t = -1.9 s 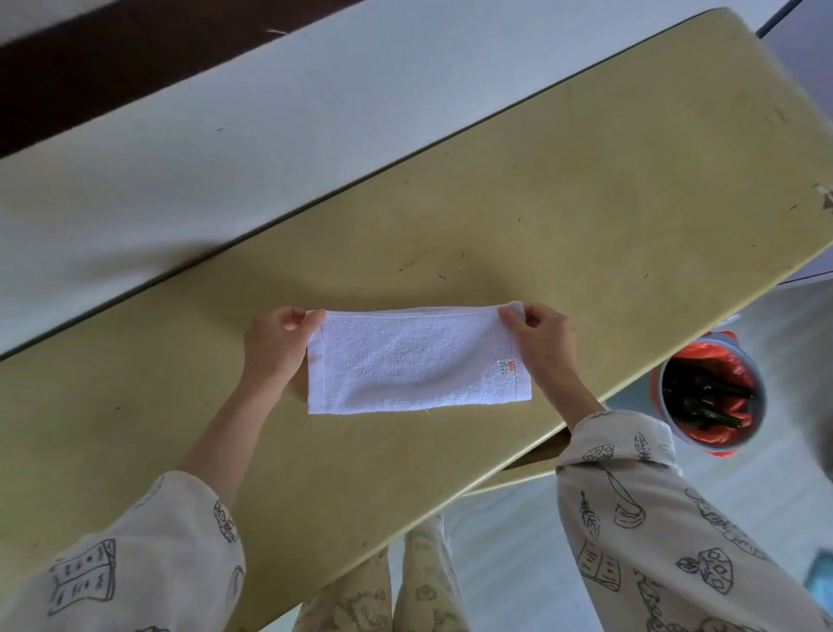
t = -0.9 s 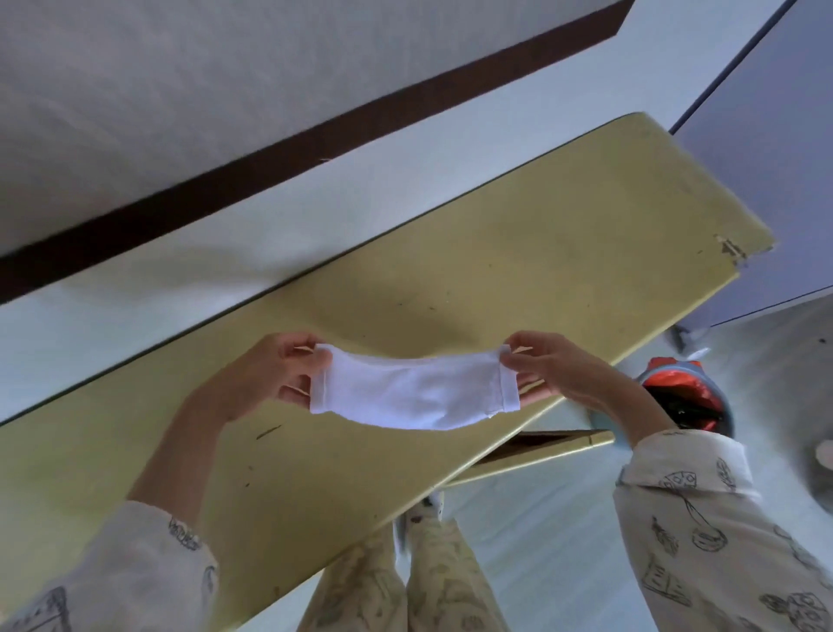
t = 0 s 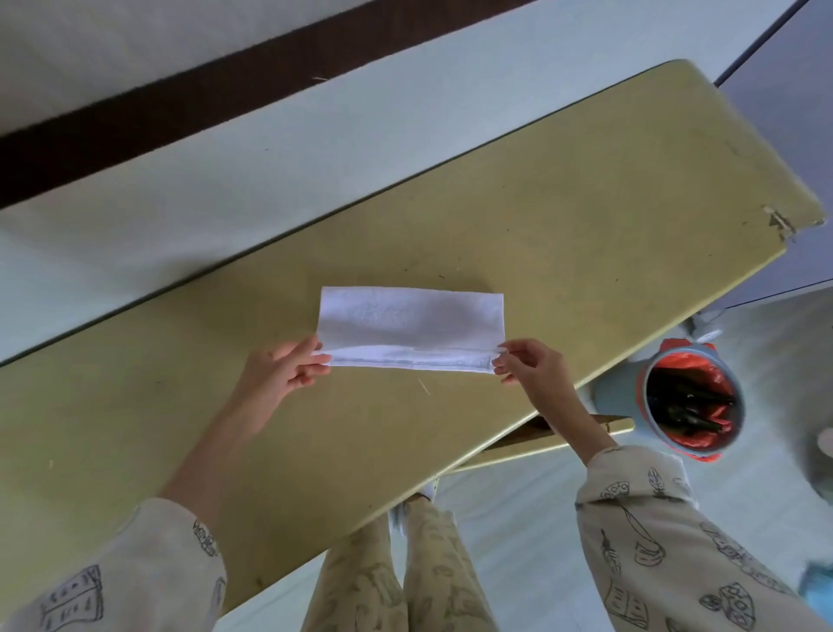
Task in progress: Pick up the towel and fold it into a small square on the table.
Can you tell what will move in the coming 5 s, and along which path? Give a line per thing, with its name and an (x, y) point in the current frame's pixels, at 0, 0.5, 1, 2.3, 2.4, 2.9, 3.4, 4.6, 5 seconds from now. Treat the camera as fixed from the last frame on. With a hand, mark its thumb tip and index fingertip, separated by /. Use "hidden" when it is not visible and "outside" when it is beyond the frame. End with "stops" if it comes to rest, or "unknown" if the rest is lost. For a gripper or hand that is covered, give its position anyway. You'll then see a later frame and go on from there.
left hand: (315, 343)/(323, 346) (314, 313)/(315, 300) (317, 356)/(315, 344) (375, 374)/(378, 368) (390, 369)/(392, 364) (394, 363)/(391, 369) (394, 367)/(391, 372) (391, 366)/(390, 371) (374, 369)/(380, 364)
right hand: (503, 357)/(498, 352) (509, 330)/(508, 321) (497, 358)/(499, 348) (432, 409)/(425, 382) (423, 416)/(421, 381) (426, 416)/(422, 377) (449, 387)/(443, 372) (467, 378)/(461, 379) (472, 392)/(464, 382)

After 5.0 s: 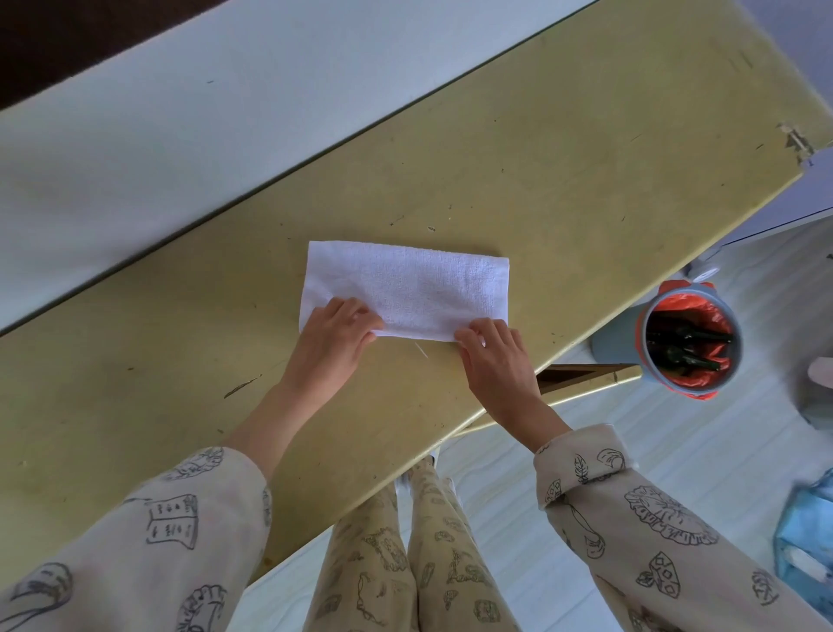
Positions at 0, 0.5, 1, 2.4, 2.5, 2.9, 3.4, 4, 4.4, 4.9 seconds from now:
white towel: (406, 289) (408, 299) (404, 308) (408, 306) (415, 307) (461, 299) (475, 301) (466, 293) stops
left hand: (366, 336)/(372, 330) (314, 357)/(339, 342) (332, 310)/(347, 270) (327, 292)/(327, 293) (337, 282)/(332, 281) (443, 256)/(432, 251) (469, 264)/(477, 262) (463, 334)/(451, 308) (474, 343)/(458, 307) (450, 334)/(466, 322)
right hand: (473, 352)/(464, 342) (502, 362)/(482, 341) (413, 316)/(416, 288) (392, 320)/(398, 279) (389, 319)/(395, 278) (511, 275)/(493, 280) (509, 281)/(496, 301) (510, 298)/(509, 300) (511, 301)/(510, 304) (515, 304)/(514, 305)

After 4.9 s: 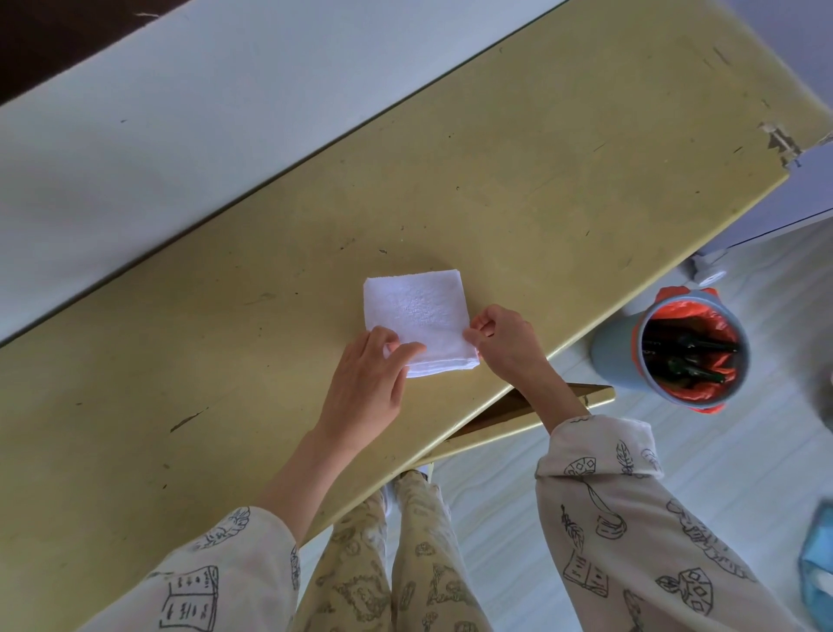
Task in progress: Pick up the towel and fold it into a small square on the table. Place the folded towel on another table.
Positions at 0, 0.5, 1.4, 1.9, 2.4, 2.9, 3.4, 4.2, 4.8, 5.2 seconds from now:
white towel: (419, 321) (417, 322) (421, 323) (414, 324) (463, 359) (492, 404) (281, 493) hidden hidden hidden
left hand: (397, 362)/(415, 349) (389, 375)/(395, 363) (424, 324)/(417, 290) (399, 323)/(392, 280) (437, 376)/(428, 346) (434, 405)/(448, 390) (131, 514)/(159, 487) unknown
right hand: (470, 328)/(470, 328) (468, 326)/(469, 329) (439, 315)/(448, 279) (436, 318)/(450, 276) (510, 388)/(539, 368) (523, 390)/(525, 385) (247, 455)/(258, 428) unknown

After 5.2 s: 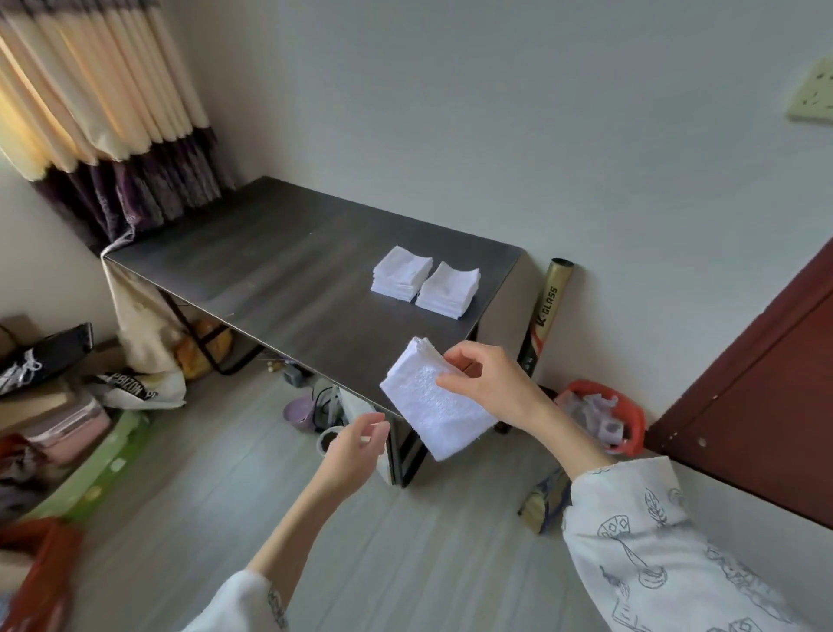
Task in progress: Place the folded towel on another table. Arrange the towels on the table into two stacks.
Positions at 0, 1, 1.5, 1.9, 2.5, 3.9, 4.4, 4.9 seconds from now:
white towel: (433, 400) (448, 278) (451, 284) (452, 294) (449, 294) (450, 288) (449, 287) (470, 254)
stack of folded white towels: (448, 291) (448, 291) (448, 291) (451, 291) (448, 291) (449, 289) (448, 288) (469, 260)
left hand: (386, 423)/(388, 416) (435, 254)/(436, 257) (435, 258)/(435, 261) (438, 273)/(441, 283) (437, 266)/(443, 282) (435, 276)/(438, 264) (424, 300)/(429, 304) (451, 263)/(458, 266)
right hand: (434, 376)/(435, 373) (464, 263)/(465, 271) (471, 269)/(474, 277) (480, 275)/(464, 291) (479, 276)/(457, 287) (464, 283)/(480, 280) (464, 302)/(457, 311) (477, 265)/(472, 273)

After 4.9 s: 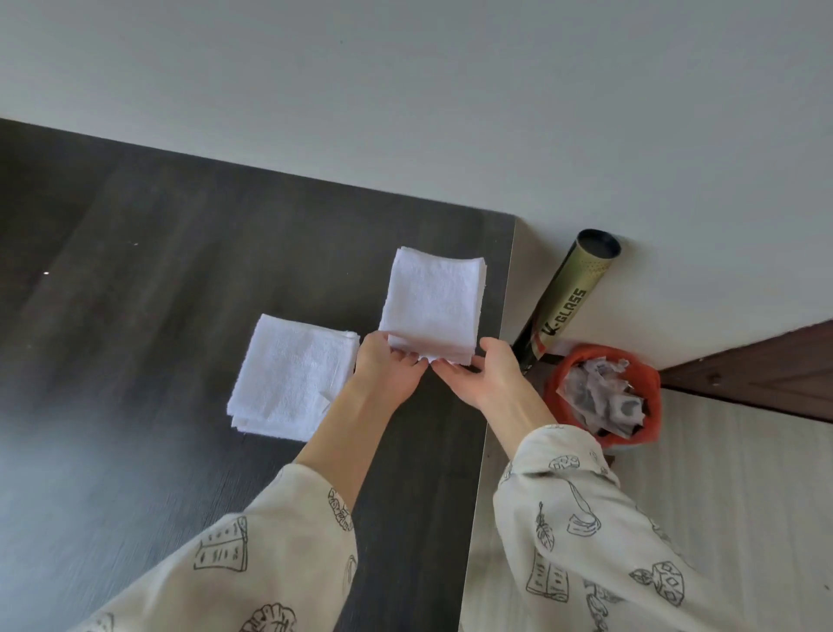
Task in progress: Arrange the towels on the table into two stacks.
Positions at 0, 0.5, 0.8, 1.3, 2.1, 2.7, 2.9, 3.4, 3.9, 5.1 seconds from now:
white towel: (435, 298) (446, 213) stops
stack of folded white towels: (433, 306) (444, 221) stops
stack of folded white towels with tag: (292, 378) (292, 378) (292, 378) (303, 379) (308, 378) (303, 378) (305, 381) (305, 383) (294, 397) (295, 409)
left hand: (402, 339)/(413, 325) (418, 245)/(433, 237) (385, 247)/(400, 268) (231, 347)/(247, 333) (245, 371)/(251, 375) (251, 352)/(281, 355) (257, 365)/(266, 346) (284, 316)/(291, 283) (259, 337)/(272, 361) (246, 425)/(241, 428)
right hand: (465, 346)/(448, 344) (488, 251)/(469, 264) (493, 268)/(467, 282) (375, 375)/(378, 385) (328, 380)/(340, 383) (324, 375)/(314, 385) (323, 370)/(330, 380) (356, 423)/(345, 442) (367, 392)/(350, 392) (313, 349)/(317, 360)

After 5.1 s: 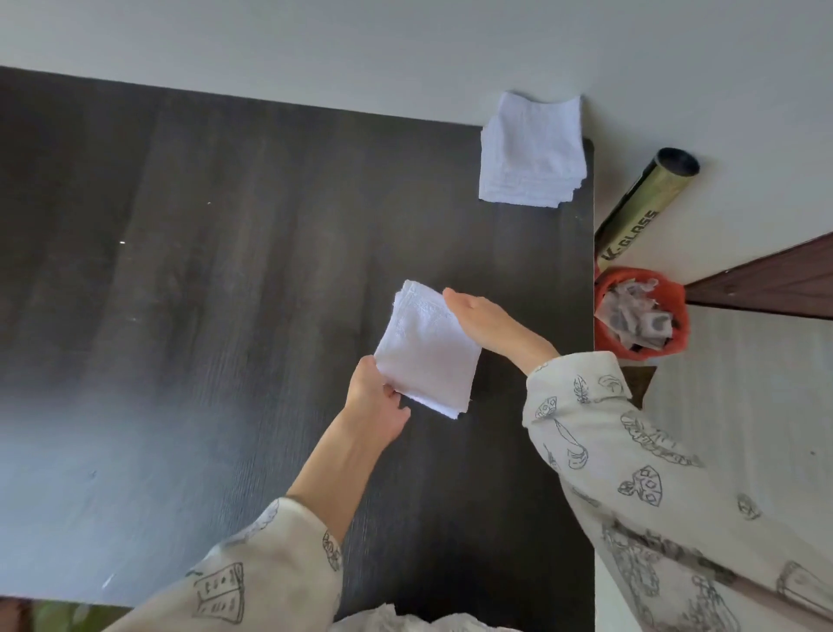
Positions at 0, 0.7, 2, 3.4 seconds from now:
stack of folded white towels with tag: (428, 349) (419, 348) (419, 188) (451, 137)
left hand: (391, 368)/(396, 370) (379, 332)/(348, 318) (382, 172)/(394, 182) (413, 148)/(425, 140)
right hand: (447, 290)/(437, 302) (458, 315)/(452, 328) (460, 187)/(457, 194) (463, 165)/(452, 168)

